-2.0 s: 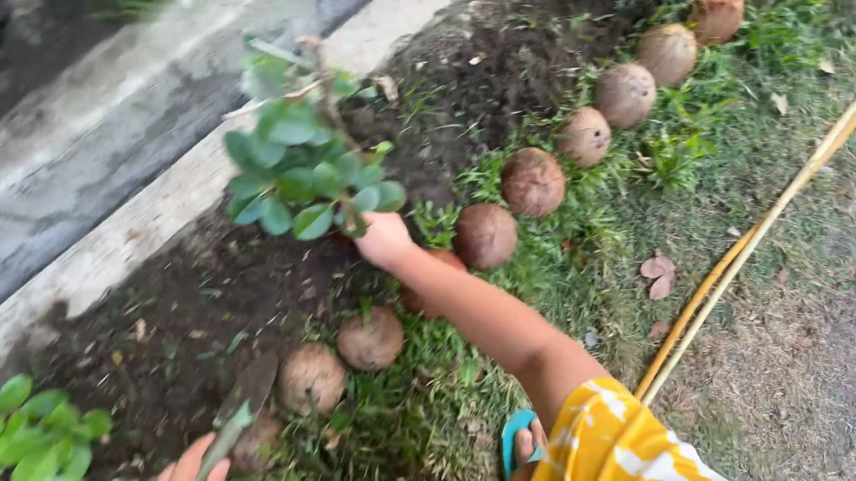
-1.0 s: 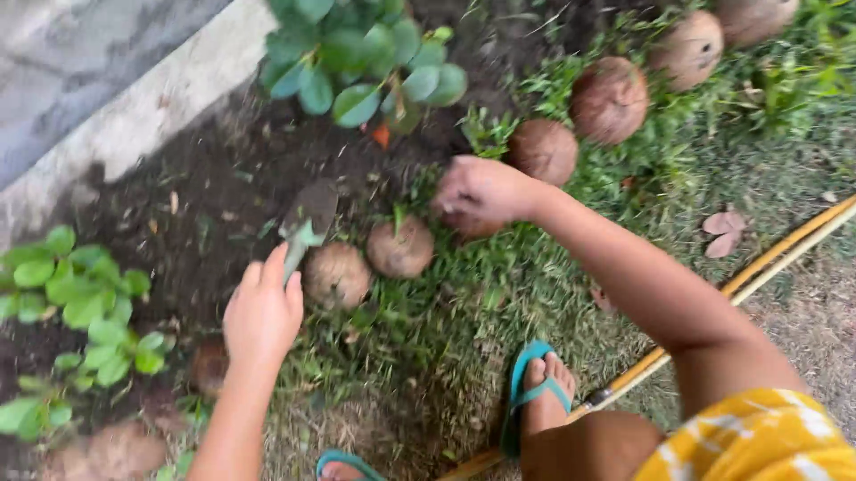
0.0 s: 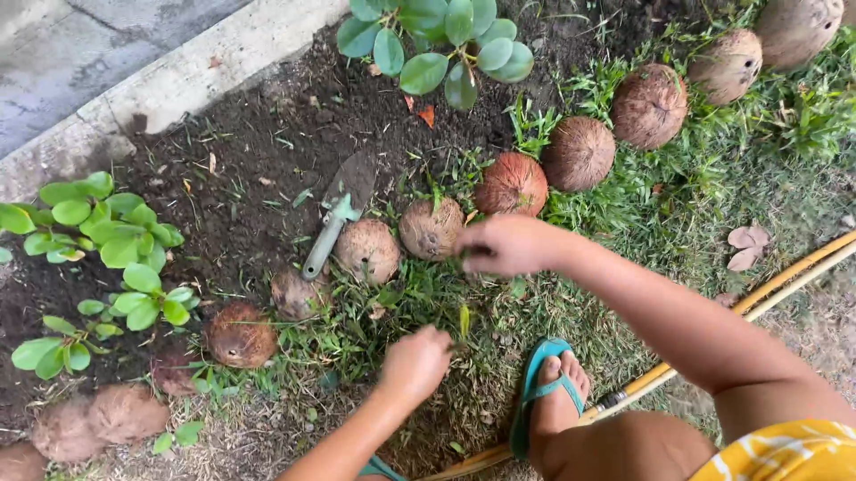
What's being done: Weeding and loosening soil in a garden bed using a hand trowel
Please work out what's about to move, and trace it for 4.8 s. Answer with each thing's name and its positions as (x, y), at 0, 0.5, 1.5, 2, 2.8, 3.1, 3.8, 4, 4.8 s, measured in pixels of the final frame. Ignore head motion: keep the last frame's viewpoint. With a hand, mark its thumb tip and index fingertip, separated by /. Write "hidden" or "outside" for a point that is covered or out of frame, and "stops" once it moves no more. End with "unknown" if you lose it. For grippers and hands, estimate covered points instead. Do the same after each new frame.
small sprig with yellow-green leaf: (464, 322) (384, 202) (433, 178) hidden hidden hidden hidden hidden hidden
left hand: (445, 346)/(442, 349) (419, 227)/(418, 222) (410, 182)/(413, 182) (432, 63)/(435, 66) (437, 36)/(453, 28) (417, 33)/(439, 20) (445, 67)/(440, 69) (463, 59)/(461, 67) (337, 214)/(315, 194)
right hand: (461, 264)/(454, 257) (425, 238)/(417, 231) (450, 181)/(447, 175) (483, 160)/(490, 151) (502, 139)/(501, 134) (528, 109)/(529, 105) (500, 105)/(501, 84) (469, 102)/(479, 73) (490, 99)/(489, 83)

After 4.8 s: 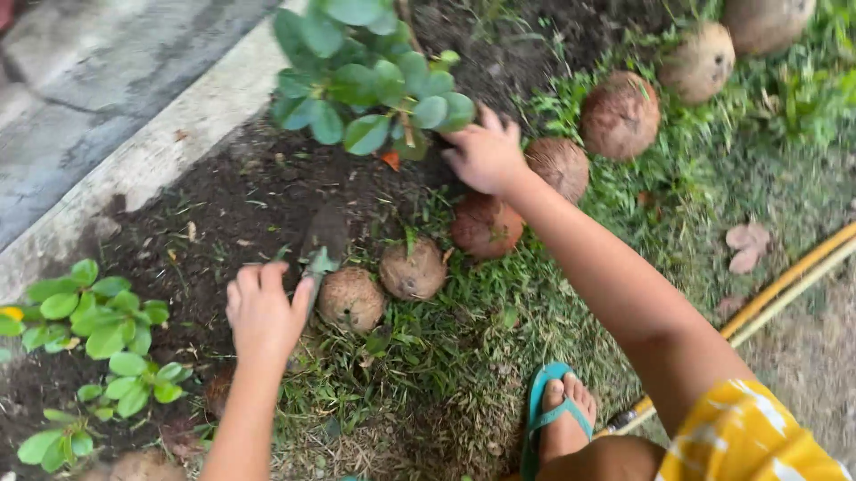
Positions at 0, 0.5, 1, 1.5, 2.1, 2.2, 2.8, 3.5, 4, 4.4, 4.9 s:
hand trowel with green handle: (320, 265) (318, 266) (313, 311) (300, 312) (288, 304) (291, 304) (401, 270) (461, 212) (487, 188) (471, 187) (451, 186)
tuft of green grass weed: (491, 157) (491, 157) (491, 157) (491, 157) (491, 157) (491, 157) (487, 154) (496, 139) (499, 133) (494, 98) (525, 126)
left hand: (309, 284)/(285, 267) (297, 317)/(283, 301) (277, 377)/(270, 354) (252, 382)/(252, 359) (256, 364)/(255, 346) (260, 365)/(256, 344) (375, 335)/(363, 299) (429, 242)/(432, 230) (465, 200)/(465, 201) (451, 207)/(449, 214) (418, 221)/(424, 200)
right hand: (449, 151)/(448, 134) (431, 236)/(423, 199) (410, 252)/(415, 253) (386, 246)/(376, 243) (349, 249)/(340, 246) (357, 264)/(346, 265) (486, 183)/(474, 136) (484, 153)/(487, 144) (481, 146)/(483, 139) (484, 113)/(486, 103) (520, 139)/(513, 135)

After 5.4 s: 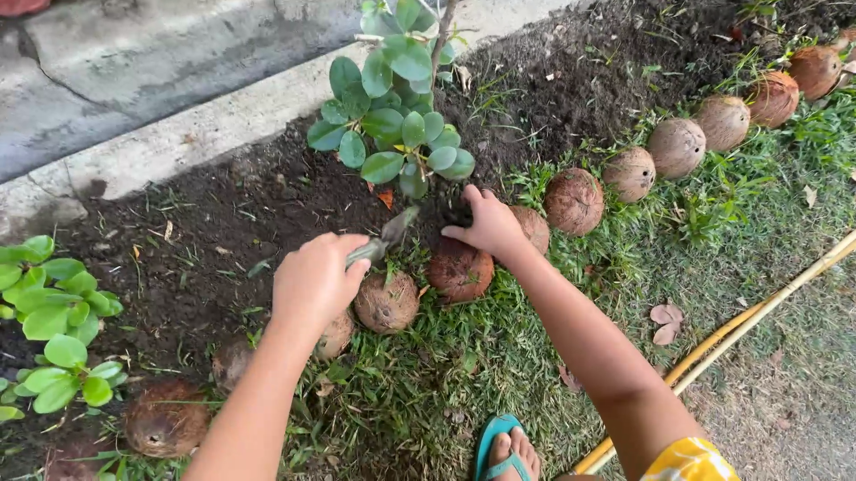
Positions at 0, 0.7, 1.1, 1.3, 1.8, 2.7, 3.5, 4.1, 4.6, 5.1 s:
hand trowel with green handle: (381, 243) (312, 285) (279, 317) (279, 322) (320, 315) (352, 288) (332, 295) hidden hidden (348, 276)
clump of grass weeds with soil: hidden (387, 254) (387, 254) (386, 256) (383, 261) (382, 263) (369, 266) (369, 246) (384, 245) (382, 249)
left hand: (361, 262)/(369, 242) (286, 317)/(299, 296) (258, 354)/(267, 327) (261, 358)/(258, 327) (297, 346)/(300, 328) (332, 310)/(336, 302) (307, 308)/(309, 316) (352, 283)/(353, 287) (357, 278)/(356, 282) (333, 296)/(329, 288)
right hand: (450, 231)/(464, 203) (459, 205)/(459, 202) (415, 304)/(403, 304) (388, 302)/(357, 299) (393, 262)/(393, 254) (392, 262)/(366, 253) (386, 266)/(376, 261) (385, 253)/(373, 254) (385, 254)/(376, 253) (388, 250)/(383, 247)

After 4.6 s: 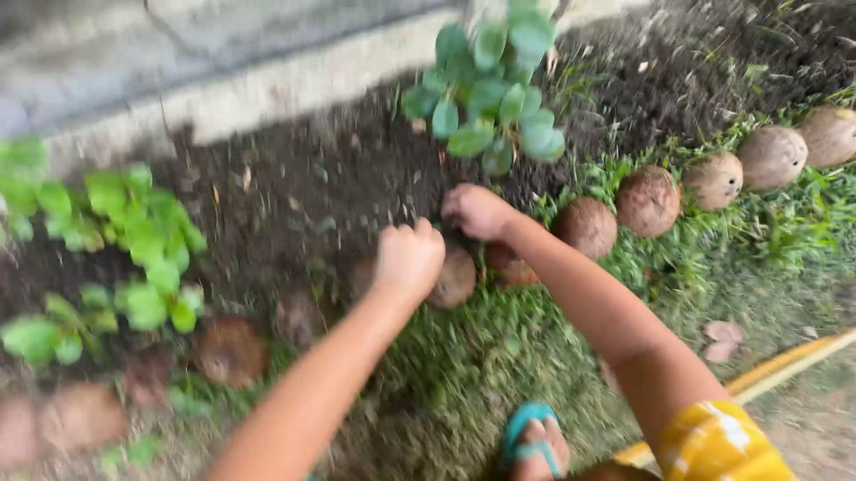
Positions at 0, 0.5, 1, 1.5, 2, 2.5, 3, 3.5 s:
hand trowel with green handle: hidden (415, 243) (412, 246) (409, 249) (405, 251) (373, 248) (377, 271) (389, 259)
clump of grass weeds with soil: (451, 218) (449, 222) (451, 173) (442, 221) (447, 219) (468, 222) (448, 234) (518, 241)
left hand: (426, 246)/(425, 250) (398, 260)/(395, 252) (424, 252)/(421, 251) (410, 248)/(408, 256) (394, 260)/(395, 243) (354, 260)/(351, 258) (361, 290)/(382, 300) (394, 293)/(379, 287)
right hand: (448, 228)/(439, 226) (452, 224)/(447, 220) (454, 186)/(454, 175) (450, 229)/(445, 225) (458, 241)/(449, 214) (474, 227)/(465, 204) (462, 221)/(451, 226) (517, 254)/(519, 255)

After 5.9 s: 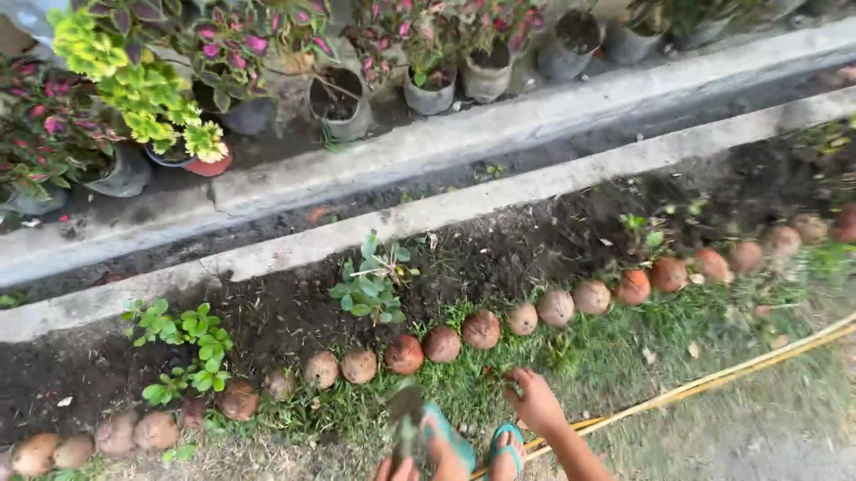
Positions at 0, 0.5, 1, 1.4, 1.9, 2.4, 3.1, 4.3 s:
hand trowel with green handle: hidden (441, 348) (444, 292) (446, 285) (442, 291) (459, 303) (411, 319) (418, 337)
right hand: (506, 391)/(503, 376) (488, 324)/(474, 315) (459, 277)/(462, 273) (463, 270)/(467, 274) (472, 242)/(473, 240) (468, 272)/(478, 260) (441, 248)/(395, 251) (495, 249)/(473, 241)

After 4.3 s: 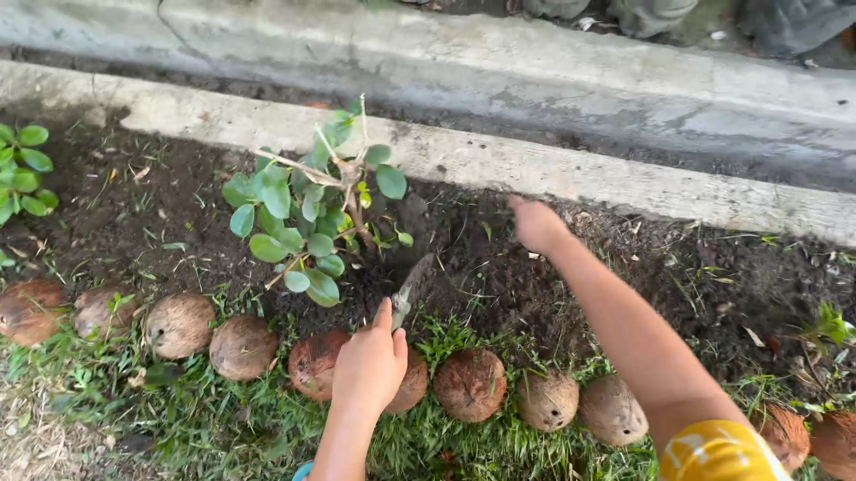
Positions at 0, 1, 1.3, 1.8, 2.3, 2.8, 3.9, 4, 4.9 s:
hand trowel with green handle: (404, 297) (447, 317) (454, 323) (437, 308) (491, 278) (585, 298) (649, 376) (656, 378) (609, 369)
left hand: (399, 333)/(385, 300) (437, 354)/(424, 315) (449, 366)/(435, 327) (434, 339)/(420, 308) (482, 309)/(475, 273) (545, 329)/(567, 293) (626, 409)/(630, 362) (634, 409)/(639, 363) (592, 402)/(591, 358)
right hand: (531, 232)/(510, 215) (568, 266)/(549, 238) (519, 257)/(531, 228) (516, 316)/(503, 304) (510, 450)/(506, 446) (730, 351)/(761, 333) (848, 436)/(838, 437) (750, 409)/(780, 453) (771, 299)/(760, 286)

